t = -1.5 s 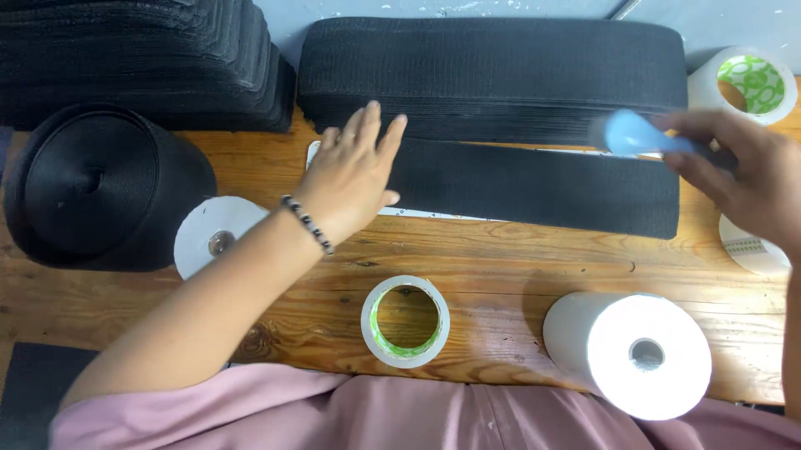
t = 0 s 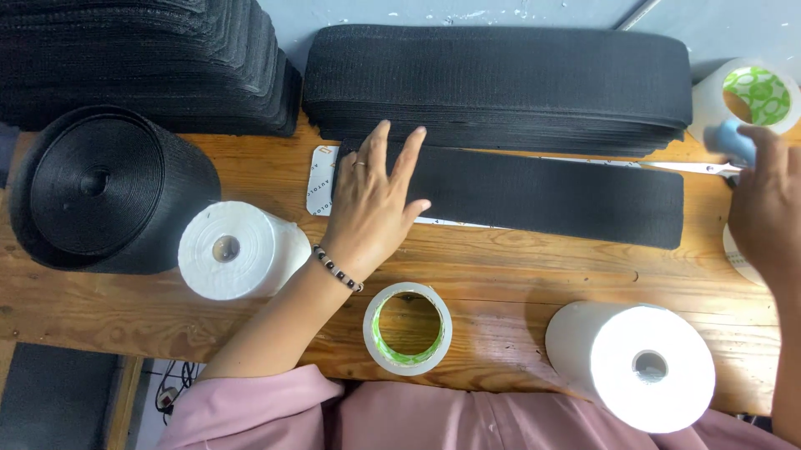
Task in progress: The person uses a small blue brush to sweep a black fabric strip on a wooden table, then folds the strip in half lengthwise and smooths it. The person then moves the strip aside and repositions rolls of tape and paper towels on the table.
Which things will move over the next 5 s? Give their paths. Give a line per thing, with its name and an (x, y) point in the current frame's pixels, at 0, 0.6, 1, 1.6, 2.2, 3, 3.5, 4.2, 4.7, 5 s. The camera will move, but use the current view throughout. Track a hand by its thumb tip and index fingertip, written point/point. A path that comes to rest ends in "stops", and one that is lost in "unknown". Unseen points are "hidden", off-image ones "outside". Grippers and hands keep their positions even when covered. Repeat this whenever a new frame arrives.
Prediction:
small blue brush: (737, 144) (743, 210) stops
black fabric strip: (507, 193) (511, 191) (505, 192) (566, 28) (514, 66) (503, 67) stops
large wrapped white paper roll: (632, 363) (632, 363) (632, 363) (632, 363) (632, 363) (632, 363) (615, 320) (688, 41) (663, 49) (684, 45)
clear tape roll with green core: (408, 328) (408, 328) (408, 328) (408, 328) (408, 328) (408, 328) (408, 328) (411, 326) (416, 324) (389, 255)
left hand: (424, 201)/(416, 132) (402, 224)/(405, 188) (391, 204)/(402, 196) (379, 25)/(361, 45) (370, 99)/(357, 86) (344, 157)/(344, 103) (378, 302)/(387, 245) (398, 373)/(410, 274) (409, 381)/(426, 299) (403, 326)/(378, 229)
right hand: (751, 173)/(742, 136) (648, 230)/(663, 187) (662, 211)/(647, 194) unknown

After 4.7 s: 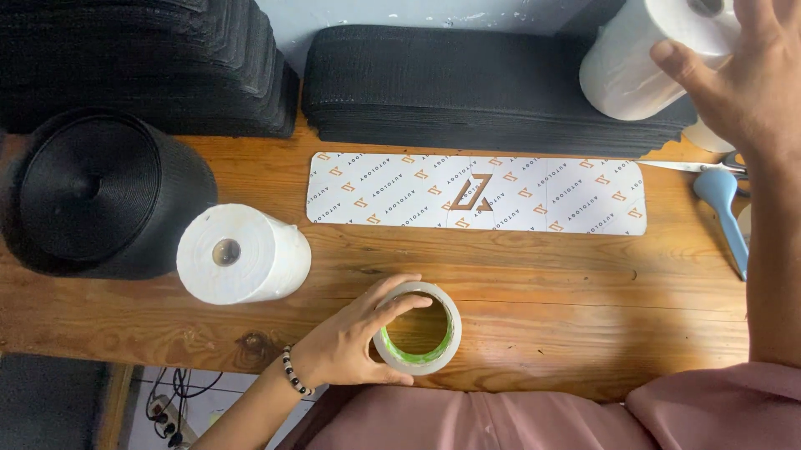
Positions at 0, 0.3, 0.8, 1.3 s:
large wrapped white paper roll: (657, 53) (678, 48) stops
clear tape roll with green core: (417, 328) (391, 263) (479, 268) (496, 56)
left hand: (411, 385)/(427, 302) (406, 331)/(380, 235) (489, 320)/(465, 230) (294, 286)/(154, 273)
right hand: (665, 41)/outside (646, 155)/(672, 114) (499, 308)/(496, 273) (484, 100)/(510, 76)

